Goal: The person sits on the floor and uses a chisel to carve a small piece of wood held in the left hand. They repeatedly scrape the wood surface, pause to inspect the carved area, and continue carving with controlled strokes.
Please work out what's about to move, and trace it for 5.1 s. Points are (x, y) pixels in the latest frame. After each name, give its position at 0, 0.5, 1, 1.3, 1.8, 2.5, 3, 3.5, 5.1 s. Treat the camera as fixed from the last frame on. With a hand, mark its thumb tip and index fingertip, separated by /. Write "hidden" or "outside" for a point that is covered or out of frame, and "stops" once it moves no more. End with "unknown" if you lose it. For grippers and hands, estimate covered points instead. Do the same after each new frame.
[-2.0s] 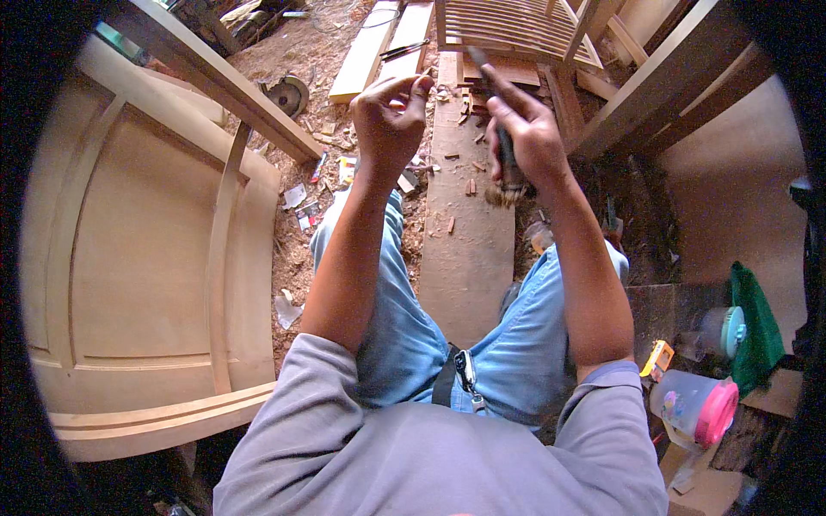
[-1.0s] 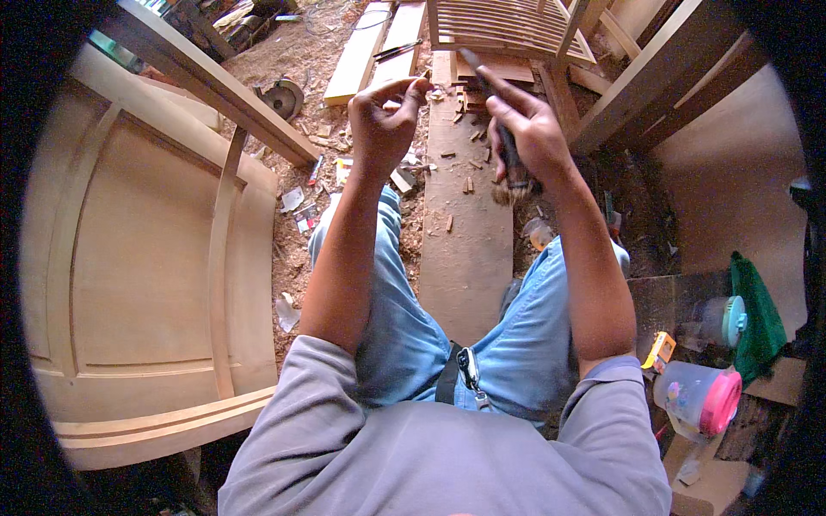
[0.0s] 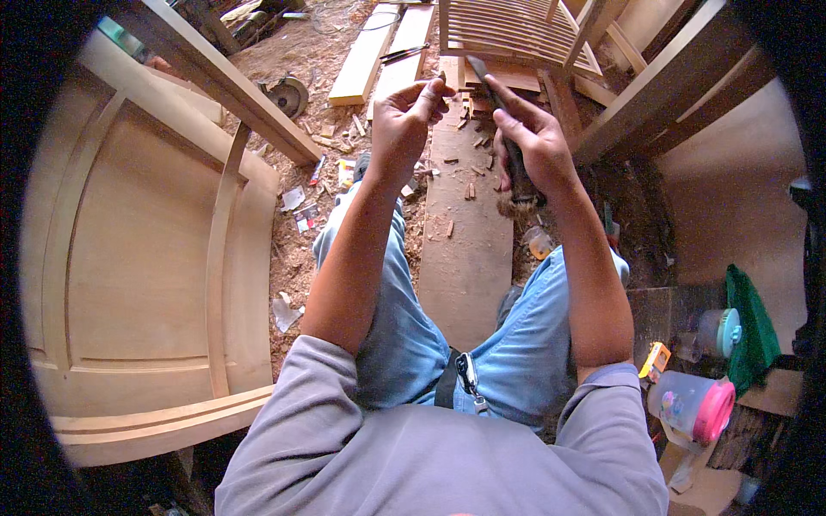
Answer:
chisel with frayed dark handle: (506, 132) (492, 146) (529, 121) (493, 146) (558, 104) (638, 340) stops
small sliver of wood: (441, 77) (426, 92) (455, 97) (431, 87) (494, 140) (512, 156) (523, 166) (519, 159) (470, 157)
left hand: (436, 84)/(450, 92) (422, 95)/(432, 94) (445, 95)/(455, 105) (423, 85)/(435, 94) (483, 142)/(487, 145) (468, 133)/(454, 134) (520, 172)/(516, 164) (511, 166)/(515, 151) (415, 74)/(500, 78)
right hand: (495, 117)/(485, 85) (481, 143)/(464, 112) (524, 96)/(511, 64) (481, 135)/(463, 104) (558, 80)/(554, 60) (627, 338)/(655, 316) (645, 322)/(660, 304) (537, 176)/(530, 152) (481, 161)/(475, 147)

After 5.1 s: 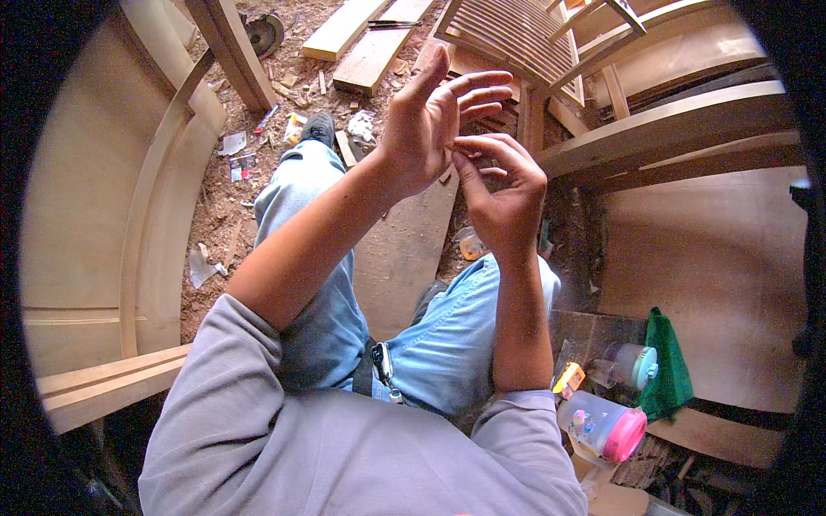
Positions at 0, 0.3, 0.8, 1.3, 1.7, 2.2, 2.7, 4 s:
small sliver of wood: (450, 150) (448, 153) (500, 136) (496, 133) (502, 131) (503, 130) (505, 127) (466, 146)
left hand: (430, 47)/(507, 82) (433, 46)/(508, 80) (497, 146)/(505, 130) (486, 136)/(483, 126) (487, 138)/(489, 125) (488, 130)/(491, 122) (488, 122)/(492, 114) (419, 55)/(512, 88)
right hand: (460, 157)/(459, 141) (459, 156)/(457, 144) (503, 142)/(507, 130) (501, 142)/(505, 131) (502, 140)/(508, 130) (509, 139)/(509, 128) (526, 138)/(520, 129) (463, 154)/(471, 137)

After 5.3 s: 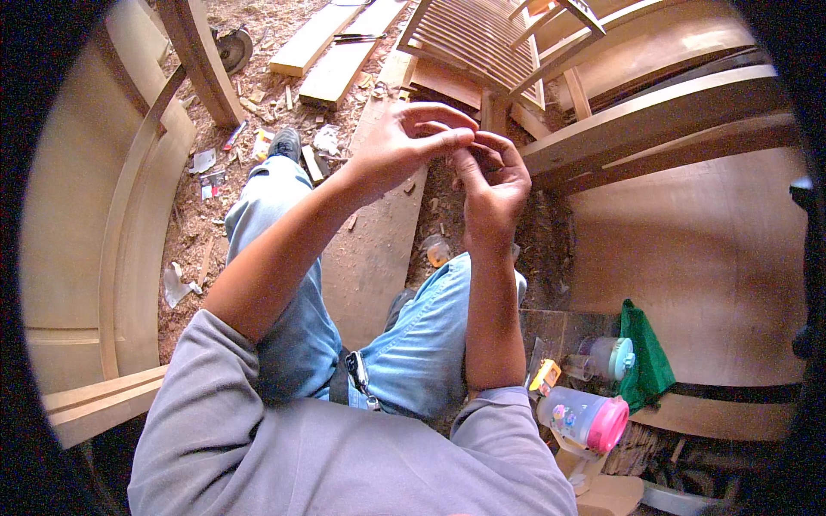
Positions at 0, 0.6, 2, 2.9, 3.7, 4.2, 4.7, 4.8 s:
chisel with frayed dark handle: (533, 360) (533, 360) (531, 370) (600, 247) (442, 162) (451, 166) (450, 163) (446, 162)
small sliver of wood: (470, 139) (466, 136) (442, 105) (426, 95) (399, 81) (409, 86) stops
left hand: (467, 136)/(473, 128) (462, 133)/(465, 126) (441, 117)/(439, 109) (416, 101)/(422, 89) (389, 84)/(388, 75) (408, 101)/(409, 90) stops
right hand: (457, 145)/(467, 136) (466, 148)/(466, 141) (519, 376)/(545, 363) (583, 257)/(591, 222) (416, 171)/(420, 129) stops

